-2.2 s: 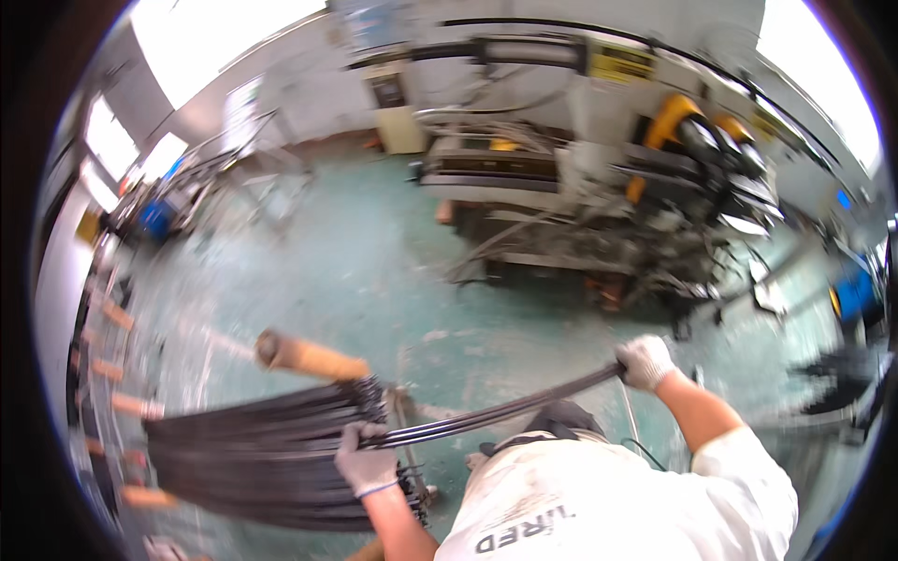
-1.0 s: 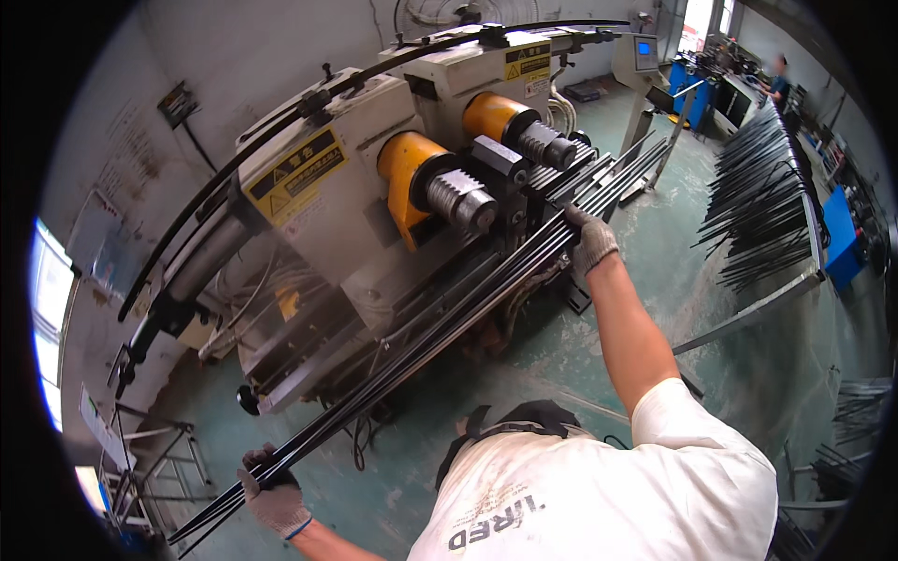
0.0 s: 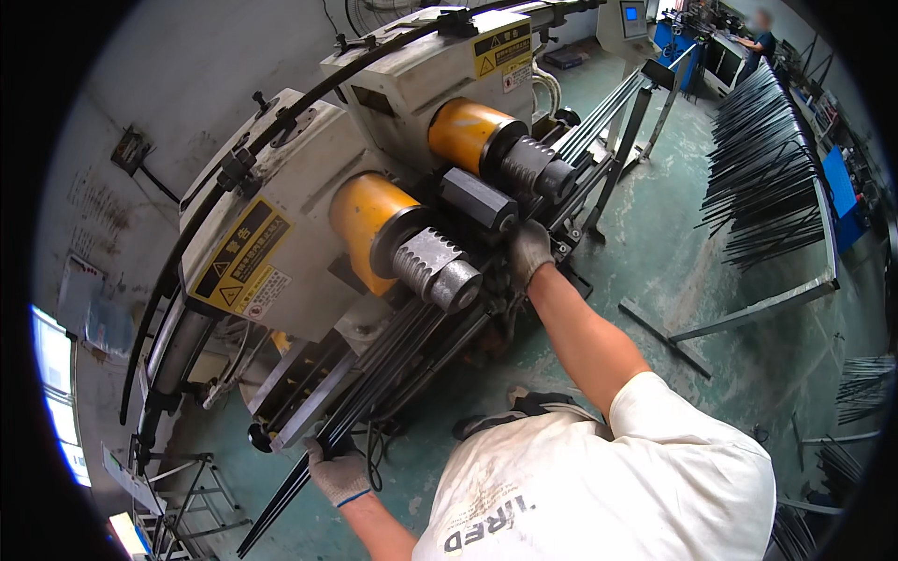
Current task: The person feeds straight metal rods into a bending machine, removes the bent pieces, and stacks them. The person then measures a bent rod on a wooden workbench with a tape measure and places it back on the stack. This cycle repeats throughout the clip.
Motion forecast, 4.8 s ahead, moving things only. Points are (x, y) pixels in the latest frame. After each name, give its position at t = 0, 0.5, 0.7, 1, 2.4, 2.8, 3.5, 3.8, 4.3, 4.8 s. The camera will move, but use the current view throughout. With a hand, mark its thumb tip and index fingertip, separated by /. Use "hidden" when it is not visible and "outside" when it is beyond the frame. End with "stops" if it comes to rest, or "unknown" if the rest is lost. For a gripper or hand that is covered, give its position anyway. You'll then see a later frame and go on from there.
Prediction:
bundle of dark metal rods: (484, 272) (477, 269) (487, 262) (483, 268) (457, 276) (454, 284) (437, 311) stops
left hand: (300, 439)/(311, 427) (276, 442)/(284, 432) (309, 404)/(319, 391) (280, 439)/(282, 426) (247, 505)/(246, 495) (237, 512)/(232, 503) (246, 540)/(253, 526) (322, 510)/(336, 502) (371, 442)/(378, 437) (357, 458)/(364, 453)
right hand: (495, 230)/(489, 228) (487, 231)/(486, 237) (494, 236)/(499, 235) (497, 235)/(497, 234) (560, 368)/(562, 374) (557, 376)/(562, 379) (519, 394)/(528, 393) (543, 379)/(554, 378) (549, 358)/(557, 358) (605, 326)/(612, 325)

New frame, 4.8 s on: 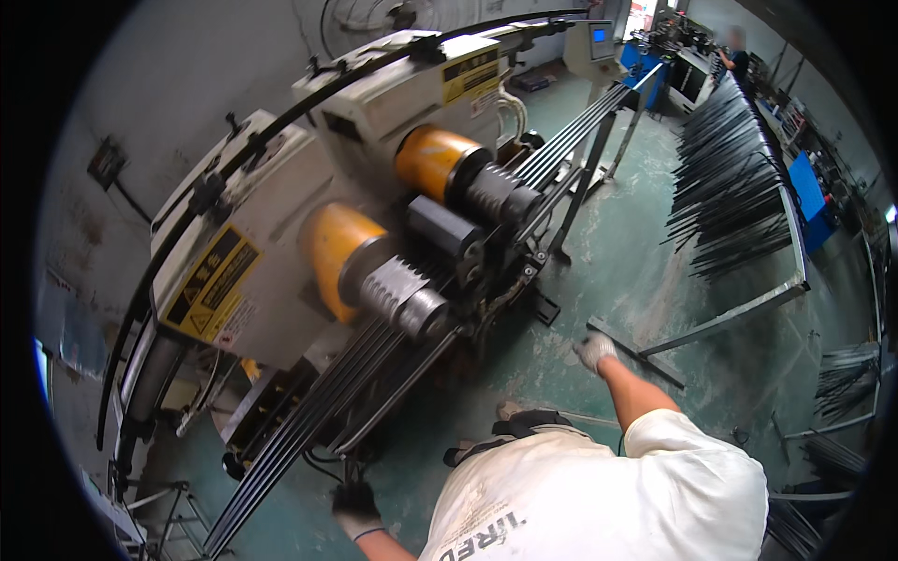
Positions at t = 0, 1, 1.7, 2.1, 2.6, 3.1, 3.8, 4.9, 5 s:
bundle of dark metal rods: (456, 288) (503, 260) (495, 276) (484, 285) (488, 287) (492, 275) (496, 271) (475, 262) (471, 267)
left hand: (335, 485)/(340, 479) (103, 440)/(106, 419) (152, 68)/(143, 69) (186, 44)/(174, 40) (204, 7)/(195, 2) (204, 18)/(195, 1) (197, 114)/(188, 99) (170, 158)/(183, 140) (168, 163)/(181, 140)
right hand: (576, 345)/(583, 344) (559, 82)/(577, 58) outside outside outside outside outside (465, 236)/(452, 232) (461, 237)/(448, 234)

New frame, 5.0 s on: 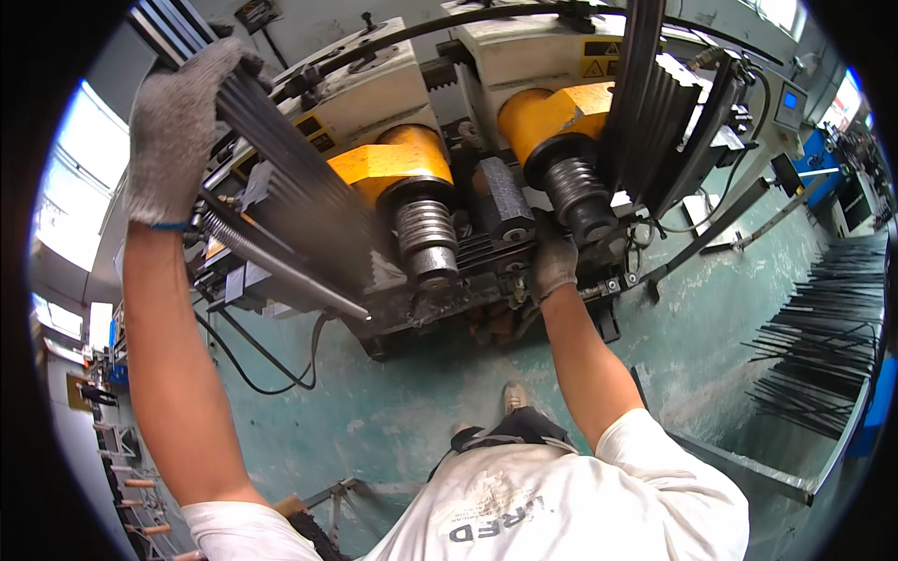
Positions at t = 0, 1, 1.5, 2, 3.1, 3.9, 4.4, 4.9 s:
bundle of dark metal rods: (494, 251) outside outside outside outside outside outside outside
left hand: (226, 72)/(250, 49) outside outside unknown
right hand: (539, 216)/(531, 206) (339, 471)/(346, 461) (277, 560)/(280, 555) outside outside outside stops

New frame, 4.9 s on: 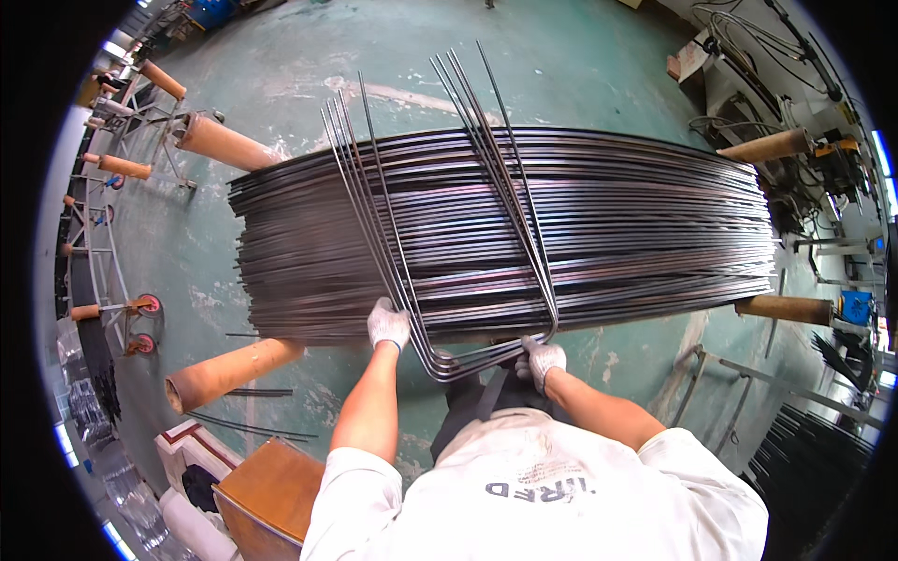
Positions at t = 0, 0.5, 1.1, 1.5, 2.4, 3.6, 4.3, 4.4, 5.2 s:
bundle of dark metal rods: (494, 355) (498, 356) (492, 358) (480, 385) hidden hidden hidden hidden hidden
single U-shaped metal rod: hidden hidden (501, 378) (440, 433) (322, 552) outside outside outside outside
left hand: (402, 313)/(393, 312) (402, 312)/(403, 311) (389, 322)/(388, 316) (344, 446)/(341, 437) outside outside outside outside outside
right hand: (523, 336)/(520, 348) (545, 334)/(558, 341) (560, 280)/(551, 299) (469, 318)/(471, 335) (256, 519)/(268, 519) outside outside outside outside

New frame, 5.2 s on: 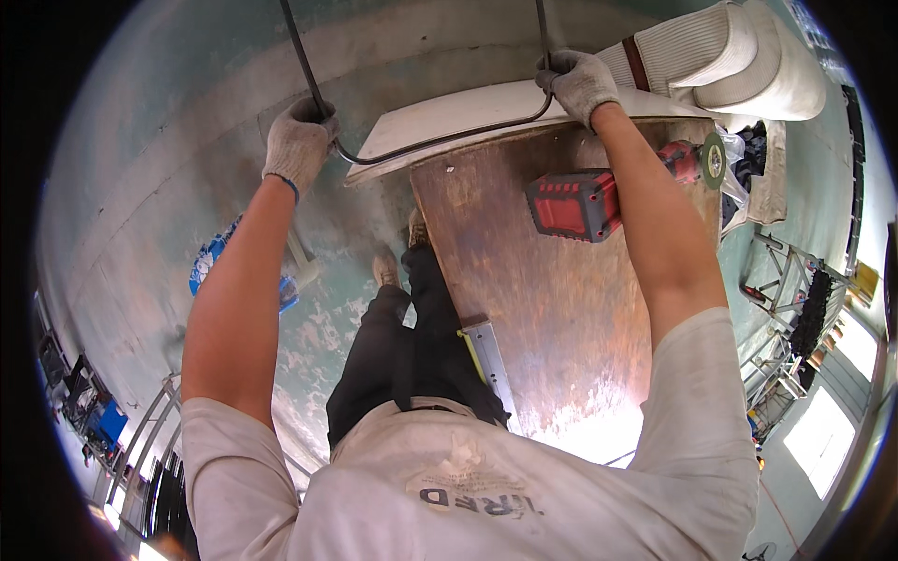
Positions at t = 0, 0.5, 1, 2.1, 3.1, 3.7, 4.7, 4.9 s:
single U-shaped metal rod: (449, 137) (445, 138) (442, 135) (448, 135) (533, 464) (555, 482) (569, 468) (579, 466)
left hand: (334, 118)/(333, 111) (329, 120)/(328, 115) (327, 119)/(326, 111) (325, 121)/(322, 113) (463, 451)/(463, 445) (509, 482)/(509, 478) (528, 475)/(524, 468) (533, 482)/(533, 476)
right hand: (536, 71)/(540, 65) (530, 71)/(537, 63) (533, 69)/(539, 64) (533, 69)/(539, 63) (610, 438)/(616, 429) (610, 456)/(613, 449) (599, 449)/(602, 440) (549, 470)/(547, 467)

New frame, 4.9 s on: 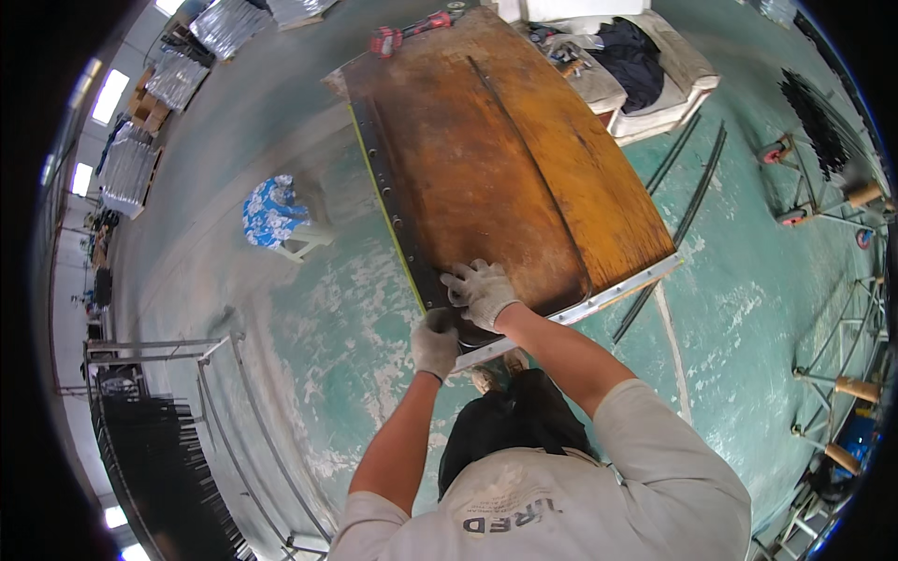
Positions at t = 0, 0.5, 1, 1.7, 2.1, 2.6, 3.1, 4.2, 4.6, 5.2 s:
single U-shaped metal rod: (533, 317) (540, 317) (534, 317) (533, 316) (530, 319) (532, 323) (484, 348) (534, 316) stops
small silver tape measure: (460, 288) (598, 205) (622, 219) stops
left hand: (449, 325)/(447, 312) (493, 353)/(492, 340) (484, 370)/(485, 352) (479, 369)/(481, 355) (472, 381)/(473, 361) (459, 373)/(460, 363) (449, 367)/(452, 358) (439, 384)/(444, 374) (434, 396)/(439, 385) (431, 399)/(436, 388)
right hand: (468, 297)/(458, 281) (590, 212)/(592, 196) (582, 279)/(592, 264) (591, 277)/(595, 265) (593, 277)/(598, 263) (607, 247)/(603, 255) (499, 293)/(494, 283) (486, 341)/(481, 338) (483, 343)/(482, 341) (493, 328)/(495, 326)

